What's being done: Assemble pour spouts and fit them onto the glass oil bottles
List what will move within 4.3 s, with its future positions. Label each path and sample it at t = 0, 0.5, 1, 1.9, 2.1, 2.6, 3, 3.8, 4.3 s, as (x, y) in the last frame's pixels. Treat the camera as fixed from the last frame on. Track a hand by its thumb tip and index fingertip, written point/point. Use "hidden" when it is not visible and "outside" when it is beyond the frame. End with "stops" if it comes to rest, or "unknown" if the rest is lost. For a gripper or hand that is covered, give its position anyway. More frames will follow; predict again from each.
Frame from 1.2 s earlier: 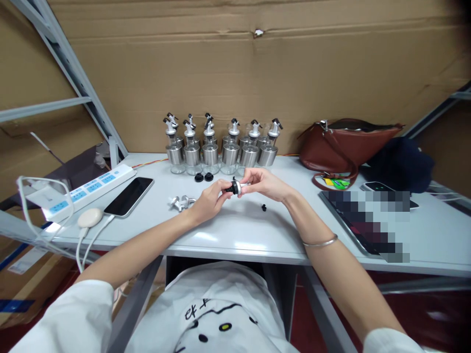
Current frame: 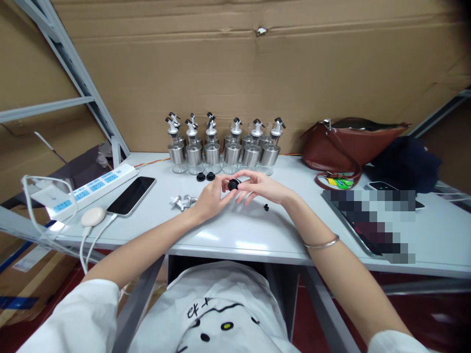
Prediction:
round black spout stopper: (233, 184) (235, 183) (233, 186) (232, 191) (234, 188) (235, 190) (236, 189) (236, 191) (239, 194)
black spout lever: hidden hidden hidden hidden hidden hidden hidden (245, 186) (243, 170)
left hand: (232, 191)/(230, 182) (231, 188)/(228, 176) (233, 191)/(230, 184) (232, 197)/(227, 189) (232, 194)/(228, 185) (239, 198)/(237, 189) (237, 193)/(239, 184) (237, 196)/(244, 185) (239, 199)/(245, 187)
right hand: (236, 187)/(231, 181) (236, 188)/(232, 180) (237, 194)/(230, 184) (236, 199)/(233, 190) (235, 198)/(235, 186) (235, 196)/(245, 187) (242, 181)/(243, 180) (238, 179)/(240, 179) (244, 173)/(250, 175)

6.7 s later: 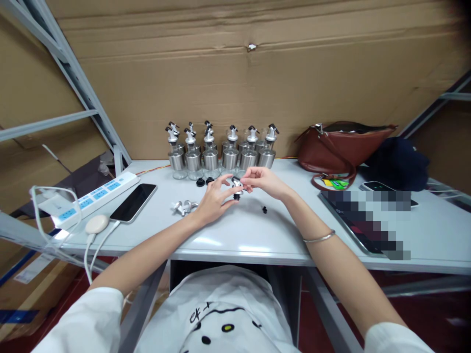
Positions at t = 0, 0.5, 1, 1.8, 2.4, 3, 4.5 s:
right hand: (239, 182)/(246, 183) (243, 186)/(248, 187) (242, 187)/(242, 189) (247, 186)/(251, 191) (247, 184)/(251, 190) (249, 187)/(253, 192) (241, 187)/(234, 188)

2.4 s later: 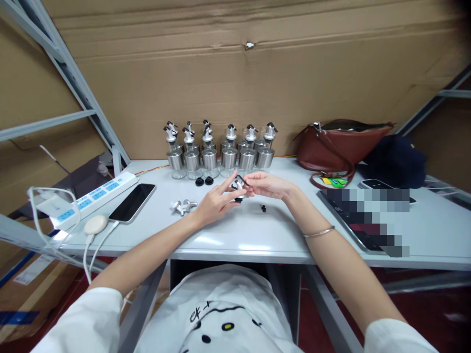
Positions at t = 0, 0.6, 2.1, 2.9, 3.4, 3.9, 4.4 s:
round black spout stopper: (238, 198) (239, 199) (239, 198) (246, 193) (250, 196) (246, 192) (243, 192)
black spout lever: (241, 180) (243, 183) (236, 181) (233, 188) stops
left hand: (238, 203)/(245, 192) (239, 205)/(247, 194) (237, 202)/(237, 184) (234, 195)/(235, 188) (239, 202)/(234, 199) (234, 195)/(231, 195) (231, 191)/(229, 190)
right hand: (246, 183)/(250, 189) (248, 185)/(252, 191) (239, 186)/(233, 187) (236, 183)/(235, 193) (235, 178)/(239, 198) (232, 181)/(237, 193) (232, 184)/(238, 190)

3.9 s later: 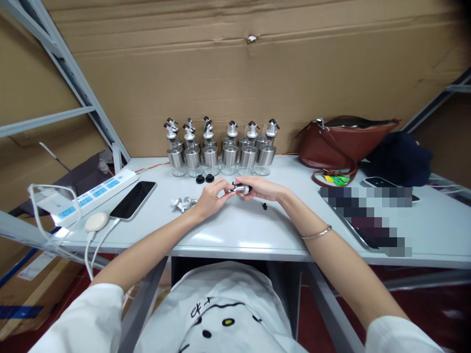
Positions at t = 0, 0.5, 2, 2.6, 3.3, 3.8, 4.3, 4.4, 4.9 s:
left hand: (235, 193)/(232, 193) (232, 189)/(230, 187) (231, 187)/(225, 190) (233, 186)/(228, 187) (234, 188)/(226, 187) (234, 188)/(226, 189) (230, 179)/(229, 195) stops
right hand: (233, 179)/(238, 191) (233, 182)/(239, 188) (231, 192)/(233, 184) (228, 186)/(236, 183) (230, 178)/(239, 182) stops

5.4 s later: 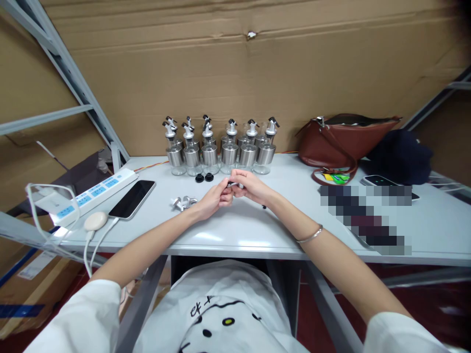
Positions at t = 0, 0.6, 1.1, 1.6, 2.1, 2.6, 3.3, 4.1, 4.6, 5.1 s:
left hand: (232, 175)/(225, 194) (232, 190)/(225, 191) (229, 179)/(223, 187) (224, 175)/(222, 184) (230, 183)/(224, 189) (232, 187)/(224, 192) (230, 184)/(232, 191) (227, 183)/(230, 188) (228, 184)/(230, 193) (228, 184)/(230, 193)
right hand: (226, 178)/(238, 182) (227, 178)/(232, 182) (229, 175)/(233, 177) (231, 179)/(232, 178) (229, 179)/(232, 184) (228, 174)/(235, 185) (224, 194)/(231, 188) (226, 189)/(230, 188) (224, 193)/(232, 191) (226, 194)/(233, 193)

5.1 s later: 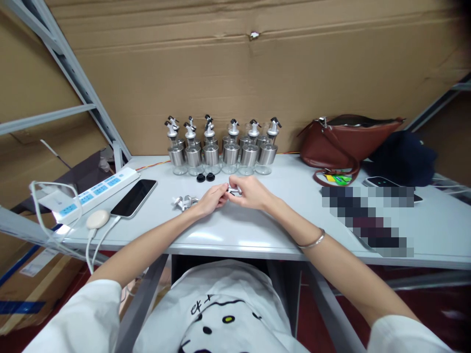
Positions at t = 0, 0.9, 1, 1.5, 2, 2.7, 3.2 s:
silver pour spout: (233, 190) (237, 189) (237, 188) (235, 181) (258, 165) (271, 158) (275, 154)
round black spout stopper: hidden (242, 192) (242, 191) (242, 185) (264, 172) (277, 163) (277, 151)
black spout lever: (235, 193) (233, 192) (233, 191) (232, 177) (253, 159) (266, 154) hidden
glass oil bottle with steel sleeve: hidden hidden hidden hidden hidden (230, 121) (249, 113)
left hand: (230, 183)/(232, 193) (231, 179)/(231, 193) (232, 179)/(232, 192) (231, 175)/(232, 192) (234, 112)/(241, 95) (234, 99)/(232, 95) (224, 19)/(226, 49)
right hand: (227, 193)/(234, 192) (231, 171)/(236, 196) (233, 168)/(237, 195) (232, 169)/(234, 181) (266, 143)/(255, 160) (286, 134)/(272, 157) (283, 137)/(284, 144)

